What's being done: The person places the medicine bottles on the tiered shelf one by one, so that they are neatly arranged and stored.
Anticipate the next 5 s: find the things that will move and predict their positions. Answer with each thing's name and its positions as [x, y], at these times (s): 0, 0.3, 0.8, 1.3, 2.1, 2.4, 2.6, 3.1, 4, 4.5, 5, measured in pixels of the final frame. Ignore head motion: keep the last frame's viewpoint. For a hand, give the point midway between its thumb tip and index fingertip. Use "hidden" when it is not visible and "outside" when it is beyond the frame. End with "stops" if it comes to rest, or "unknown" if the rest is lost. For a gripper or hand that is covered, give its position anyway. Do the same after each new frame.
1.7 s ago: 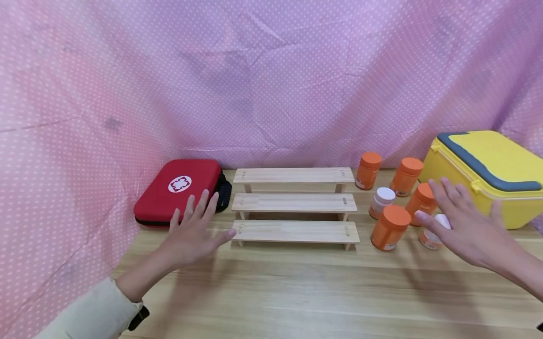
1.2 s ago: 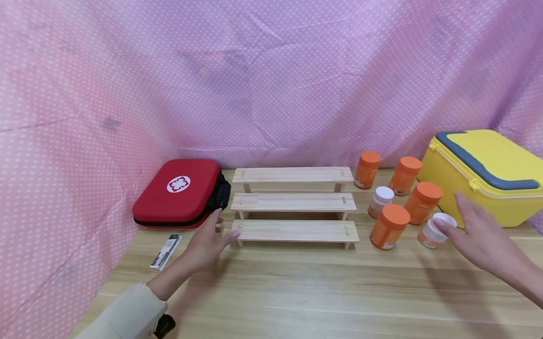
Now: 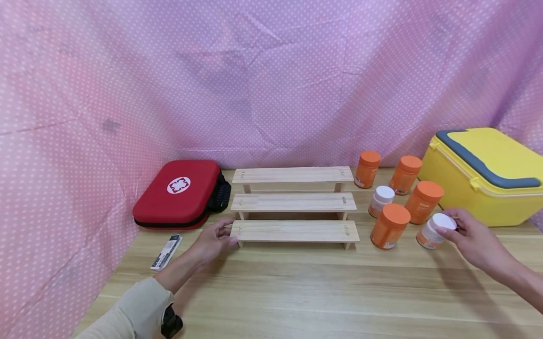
small white medicine bottle: [435, 232] [450, 223] [448, 177] [326, 143] [264, 163] stops
orange medicine bottle: [390, 226] [390, 226] [390, 226] [390, 226] [390, 226] [390, 226] [390, 226] [390, 226] [394, 228] [393, 226] [405, 196]
right hand: [442, 225] [452, 216] [455, 166] [326, 133] [256, 154] [263, 148] [288, 150] [387, 194] [398, 219] [399, 218] [418, 187]

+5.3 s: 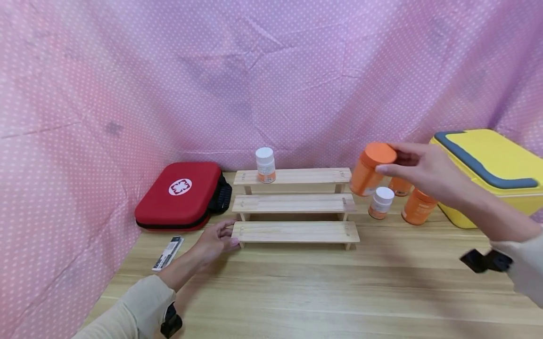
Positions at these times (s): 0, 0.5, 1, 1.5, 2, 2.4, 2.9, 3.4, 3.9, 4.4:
orange medicine bottle: [372, 169] [321, 158] stops
orange medicine bottle: [418, 208] [418, 208] [418, 208] [418, 208] [418, 208] [418, 208] [421, 203] [424, 207] [412, 207] [337, 195]
right hand: [378, 160] [321, 146] [318, 147] [368, 163] [418, 176] [424, 183] [424, 192] [430, 195] [421, 194] [335, 184]

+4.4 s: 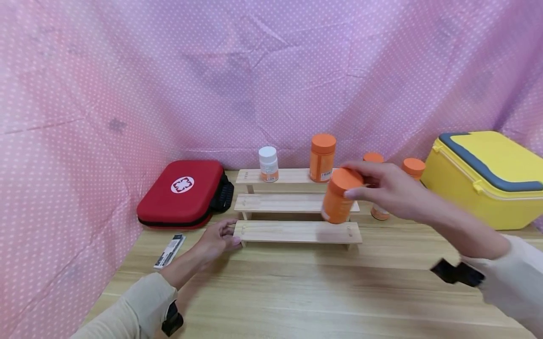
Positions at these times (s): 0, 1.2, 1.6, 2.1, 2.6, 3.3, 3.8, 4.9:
orange medicine bottle: [341, 196] [267, 189] stops
small white medicine bottle: [380, 213] [380, 213] [380, 213] [380, 213] [380, 213] [384, 203] [383, 203] [405, 202]
right hand: [339, 184] [257, 180] [263, 175] [331, 192] [393, 199] [386, 193] [385, 193] [410, 192]

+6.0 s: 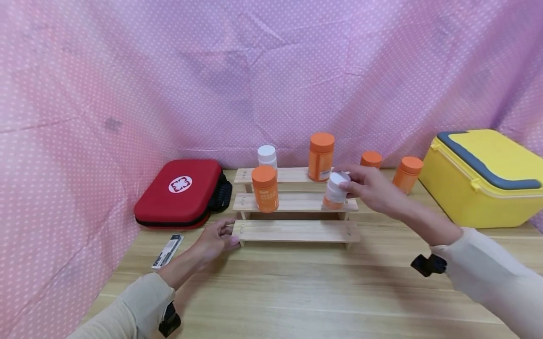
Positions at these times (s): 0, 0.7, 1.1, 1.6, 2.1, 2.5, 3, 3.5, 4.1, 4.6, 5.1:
small white medicine bottle: [336, 190] [323, 194] stops
orange medicine bottle: [407, 174] [407, 174] [407, 174] [407, 174] [407, 174] [407, 174] [405, 176] [406, 176] [403, 189] [405, 206] [374, 220]
right hand: [336, 180] [320, 184] [323, 183] [378, 190] [407, 200] [414, 172] [410, 159] [412, 163] [408, 179] [412, 196] [379, 208]

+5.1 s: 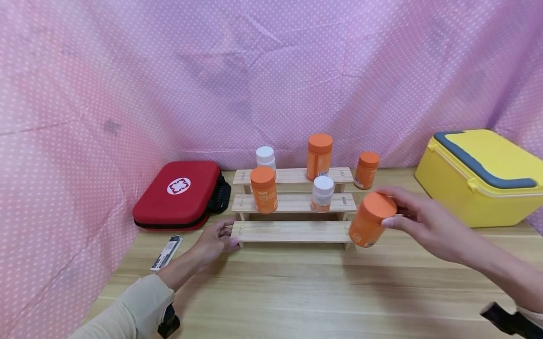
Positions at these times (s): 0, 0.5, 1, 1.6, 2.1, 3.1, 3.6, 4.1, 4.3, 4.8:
orange medicine bottle: [372, 219] [298, 222] [271, 218] stops
right hand: [377, 208] [295, 213] [265, 210] [264, 213] [266, 210] [372, 201] [383, 159] [373, 156] stops

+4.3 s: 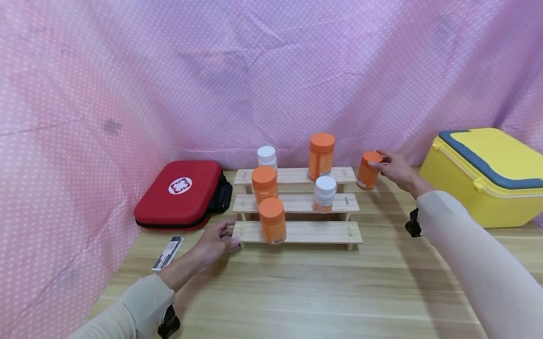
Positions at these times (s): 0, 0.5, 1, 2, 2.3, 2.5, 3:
orange medicine bottle: [369, 169] [371, 169] [397, 182] [361, 221] [332, 220] [328, 222] [326, 222]
right hand: [374, 156] [374, 158] [404, 173] [367, 211] [333, 212] [327, 214] [326, 213]

